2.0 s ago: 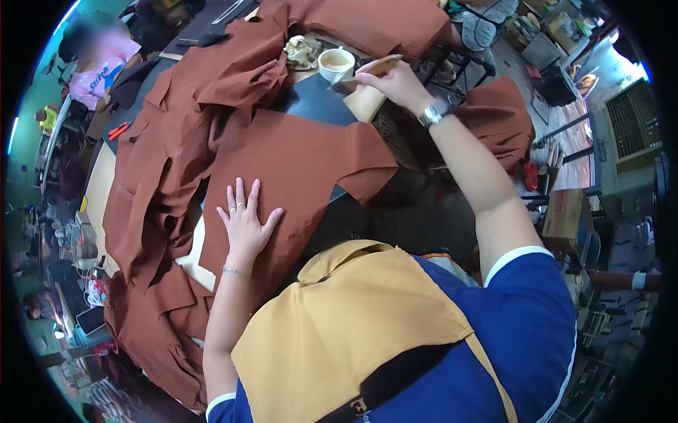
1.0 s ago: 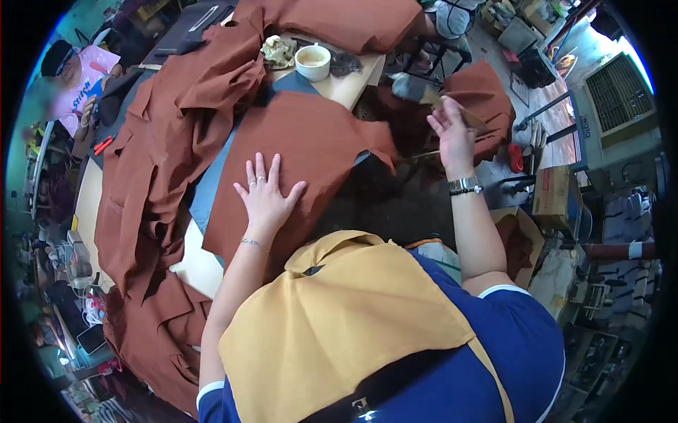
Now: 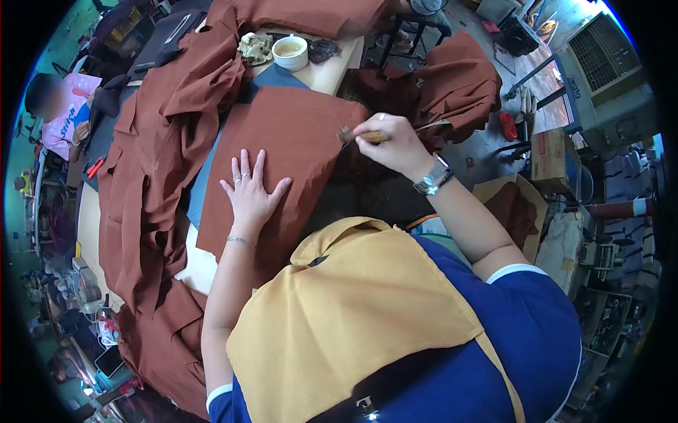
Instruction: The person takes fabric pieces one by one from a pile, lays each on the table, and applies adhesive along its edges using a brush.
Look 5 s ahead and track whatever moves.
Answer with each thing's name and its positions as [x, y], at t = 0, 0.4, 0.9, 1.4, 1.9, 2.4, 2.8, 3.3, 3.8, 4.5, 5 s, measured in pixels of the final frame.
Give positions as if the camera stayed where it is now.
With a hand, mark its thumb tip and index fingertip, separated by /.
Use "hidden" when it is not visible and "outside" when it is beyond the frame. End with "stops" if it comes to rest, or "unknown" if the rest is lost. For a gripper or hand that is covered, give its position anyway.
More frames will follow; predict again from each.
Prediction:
wooden-handled glue brush: [363, 135] [364, 135] [382, 125] [356, 147] [354, 151] [320, 185] [319, 192] [294, 208] [287, 218] [396, 140] [462, 104]
rust-brown fabric piece: [278, 159] [280, 152] [290, 141] [285, 145] [273, 148] [272, 147] [272, 147] [272, 146] [277, 141] [285, 133] [189, 7]
left hand: [287, 182]/[260, 152] [288, 169]/[265, 138] [291, 147]/[279, 111] [276, 193]/[252, 165] [259, 194]/[233, 165] unknown
right hand: [362, 142]/[360, 134] [365, 141]/[362, 135] [380, 130]/[376, 123] [358, 157]/[354, 148] [351, 160]/[346, 151] [321, 194]/[316, 186] [321, 200]/[315, 191] [295, 214]/[284, 208] [293, 224]/[280, 219] [394, 141]/[390, 136] [468, 105]/[462, 97]

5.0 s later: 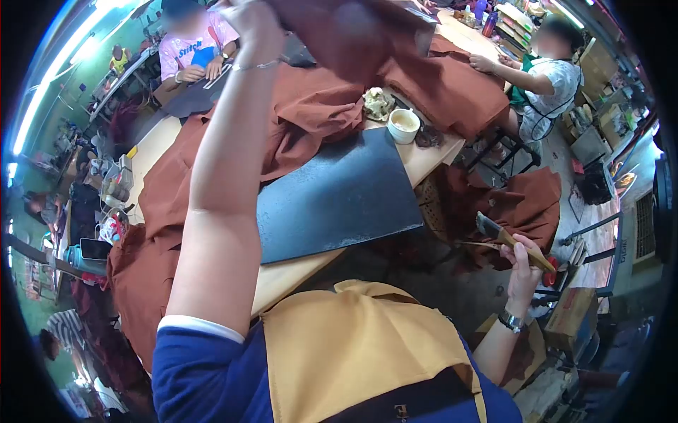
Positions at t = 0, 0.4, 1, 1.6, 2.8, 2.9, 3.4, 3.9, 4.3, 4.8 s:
wooden-handled glue brush: [514, 242] [500, 224] [443, 167] [430, 172] [519, 187] [507, 180] [434, 115] [432, 107] [436, 170] [434, 241]
rust-brown fabric piece: [344, 37] [277, 101] [172, 189] [172, 189] hidden hidden hidden hidden hidden hidden
rust-brown fabric piece: [138, 280] [138, 280] [138, 323] [131, 315] [408, 199] [379, 202] [370, 185] hidden hidden hidden
left hand: outside [266, 124]/[261, 133] [184, 272]/[169, 262] [174, 248]/[176, 238] [362, 224]/[351, 191] [342, 223]/[331, 190] [330, 232]/[312, 201] unknown
right hand: [518, 245]/[516, 236] [503, 225]/[500, 216] [438, 165]/[429, 158] [421, 175]/[418, 171] [502, 185]/[512, 186] [492, 177]/[499, 178] [428, 114]/[431, 112] [428, 109]/[430, 108] [437, 168]/[433, 165] [430, 246]/[433, 240]

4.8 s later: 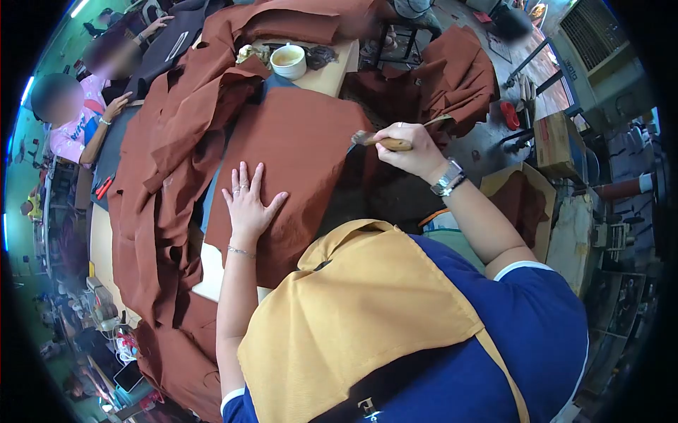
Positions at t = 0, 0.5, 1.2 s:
wooden-handled glue brush: [381, 141] [384, 129] [364, 142]
right hand: [381, 148]/[380, 141] [379, 136]/[377, 130] [362, 150]/[359, 142]

